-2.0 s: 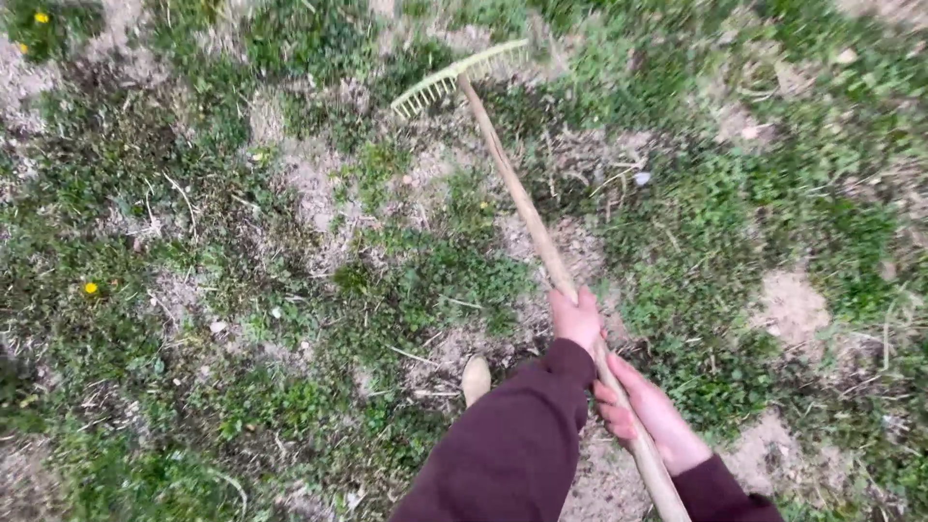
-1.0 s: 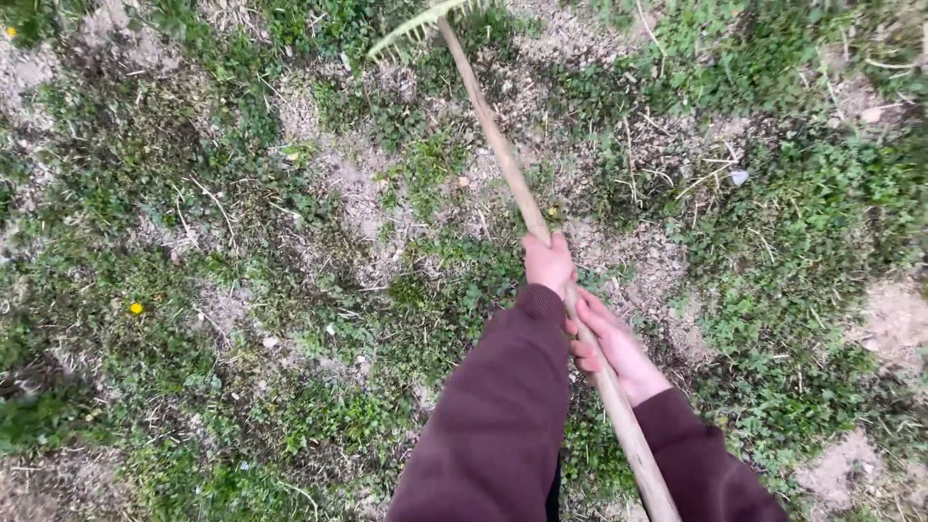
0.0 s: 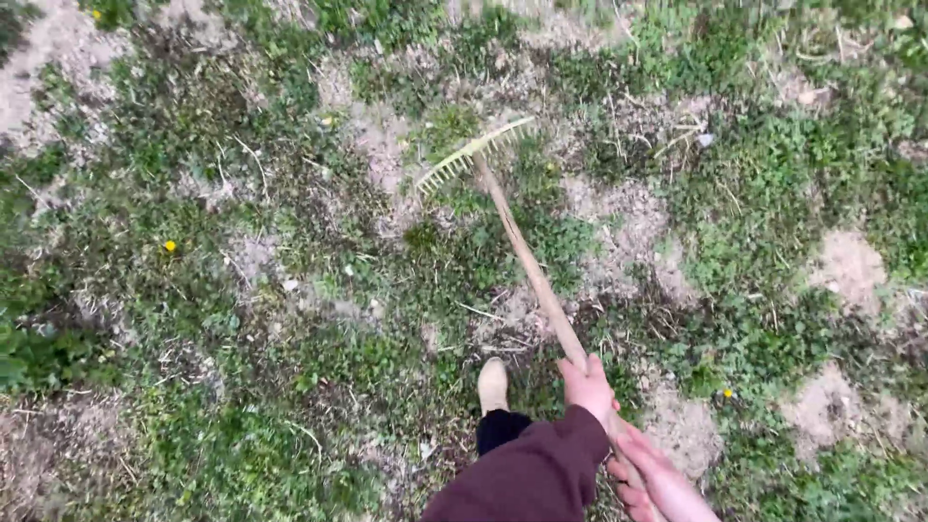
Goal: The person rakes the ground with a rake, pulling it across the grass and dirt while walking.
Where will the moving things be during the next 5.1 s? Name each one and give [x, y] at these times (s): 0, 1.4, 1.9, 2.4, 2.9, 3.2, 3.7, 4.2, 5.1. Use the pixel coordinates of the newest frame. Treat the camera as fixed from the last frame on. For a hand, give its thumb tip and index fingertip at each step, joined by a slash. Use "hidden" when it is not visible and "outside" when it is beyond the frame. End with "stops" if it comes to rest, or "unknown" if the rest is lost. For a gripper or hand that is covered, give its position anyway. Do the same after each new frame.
wooden-handled rake with green head: [536, 278] [407, 22] [411, 108] [416, 267] [396, 272] [369, 198] [323, 62] [312, 69] [382, 277]
left hand: [591, 354]/[586, 365] [433, 52]/[421, 61] [438, 148]/[426, 149] [459, 325]/[452, 321] [449, 323]/[445, 327] [423, 250]/[420, 253] [374, 109]/[375, 119] [354, 109]/[349, 121] [427, 322]/[422, 328]
right hand: [617, 439]/[605, 416] [442, 83]/[449, 84] [445, 183]/[454, 180] [448, 387]/[455, 359] [431, 437]/[442, 392] [407, 338]/[416, 304] [346, 132]/[357, 119] [336, 123]/[346, 115] [407, 384]/[414, 359]

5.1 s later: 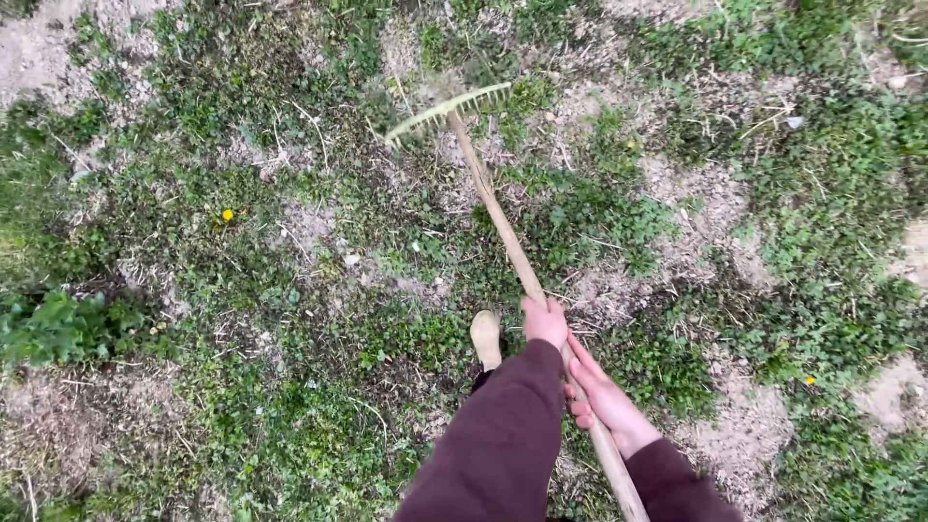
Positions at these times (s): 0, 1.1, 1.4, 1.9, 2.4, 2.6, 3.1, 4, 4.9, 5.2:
wooden-handled rake with green head: [513, 249] [417, 136] [357, 55] [348, 61] [377, 151] [393, 202] [416, 308] [162, 72] [164, 79] [193, 152]
left hand: [549, 298]/[539, 304] [472, 185]/[468, 195] [413, 102]/[417, 111] [391, 92]/[382, 102] [425, 196]/[418, 206] [442, 250]/[441, 258] [475, 362]/[474, 368] [195, 110]/[216, 113] [178, 106]/[175, 108] [211, 191]/[207, 188]
right hand: [572, 362]/[566, 336] [489, 247]/[488, 213] [423, 137]/[423, 115] [405, 122]/[410, 117] [434, 233]/[442, 220] [454, 300]/[456, 282] [485, 447]/[485, 407] [224, 153]/[236, 134] [219, 144]/[232, 134] [247, 234]/[262, 219]

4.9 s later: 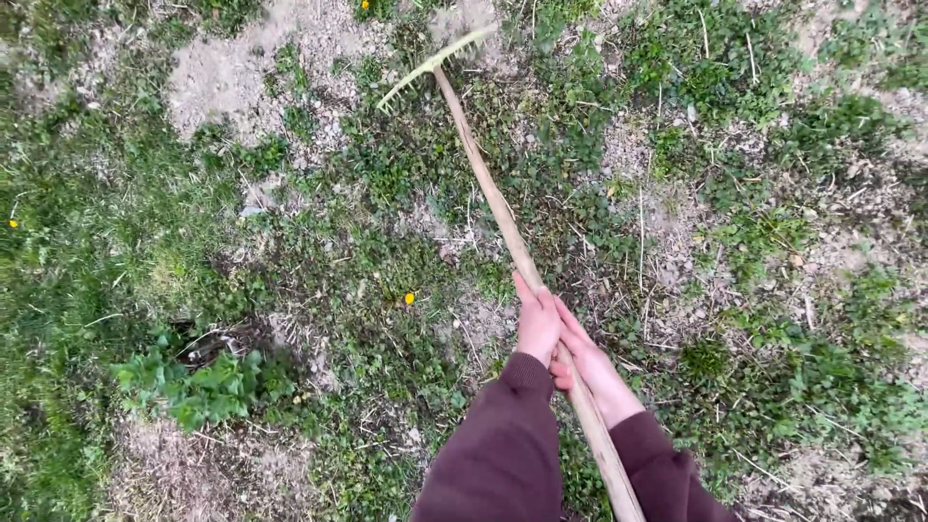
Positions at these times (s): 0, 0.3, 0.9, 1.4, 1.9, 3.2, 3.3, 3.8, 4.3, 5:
wooden-handled rake with green head: [509, 232] [528, 329] outside outside [467, 439] [418, 386] [428, 422] outside outside [283, 338]
left hand: [545, 287]/[514, 270] [569, 406]/[535, 377] outside outside [517, 500]/[513, 491] [460, 442]/[443, 429] [472, 478]/[458, 464] outside outside [366, 388]/[349, 384]
right hand: [560, 325]/[557, 300] [578, 448]/[577, 415] outside outside outside outside/[473, 508] outside outside outside [398, 434]/[385, 401]

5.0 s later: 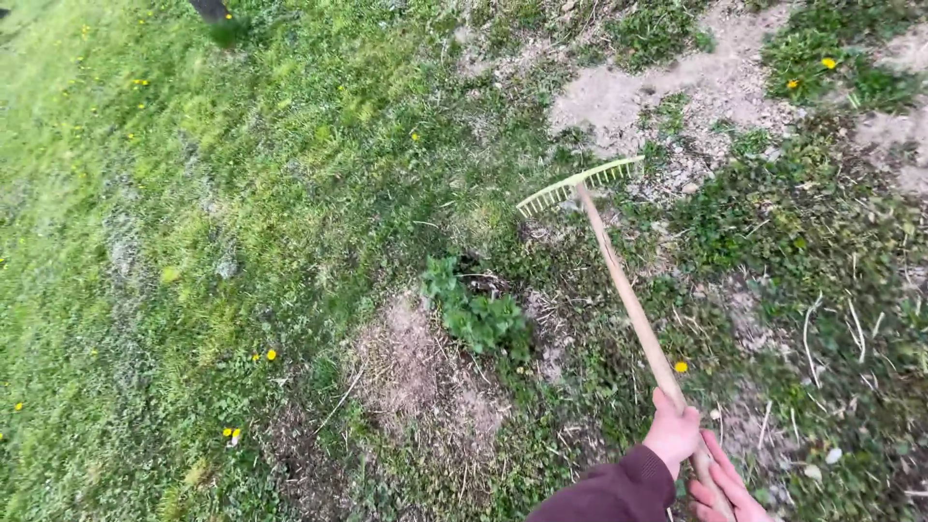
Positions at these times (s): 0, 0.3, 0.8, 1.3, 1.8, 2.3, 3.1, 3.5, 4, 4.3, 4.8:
wooden-handled rake with green head: [637, 316] [645, 335] [711, 481] outside outside [680, 412] outside outside outside outside [837, 514]
left hand: [692, 405]/[657, 390] [694, 422]/[657, 402] outside outside outside [722, 514]/[717, 497] outside outside outside outside outside
right hand: [713, 468]/[706, 430] [712, 469]/[703, 436] outside outside outside outside outside outside outside outside outside

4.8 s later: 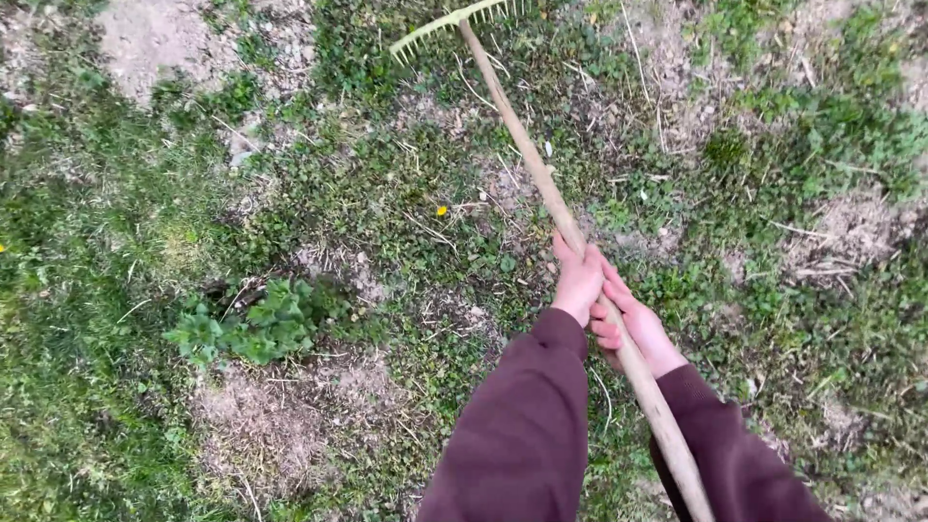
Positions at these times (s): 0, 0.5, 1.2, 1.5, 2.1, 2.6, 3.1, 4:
wooden-handled rake with green head: [536, 170] [545, 296] outside outside [638, 264] [632, 265] [658, 442] outside
left hand: [596, 244]/[559, 232] [574, 357]/[551, 335] outside outside [677, 343]/[638, 312] [675, 352]/[630, 322] [685, 516]/[650, 485] outside
right hand: [604, 282]/[597, 259] [609, 446]/[603, 407] outside outside [690, 414]/[685, 371] [677, 405]/[669, 375] outside outside

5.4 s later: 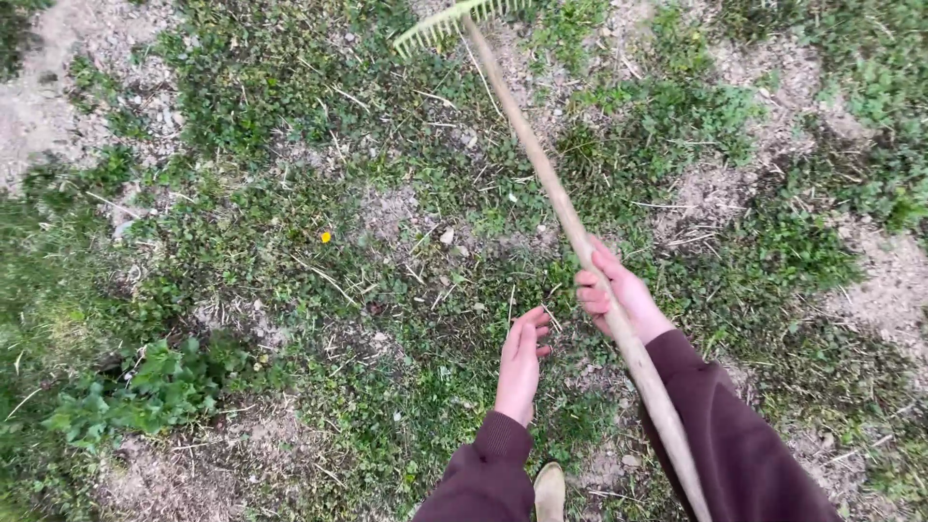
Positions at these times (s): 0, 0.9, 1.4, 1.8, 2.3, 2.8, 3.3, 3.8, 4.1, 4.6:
wooden-handled rake with green head: [552, 188] [577, 391] outside outside [850, 465] [724, 352] [723, 392] outside outside outside
left hand: [525, 326]/[542, 310] [616, 456]/[593, 439] outside outside outside [781, 411]/[739, 399] [753, 450]/[732, 441] outside outside outside
right hand: [596, 252]/[585, 235] outside outside outside outside [821, 486]/[790, 450] outside outside outside outside

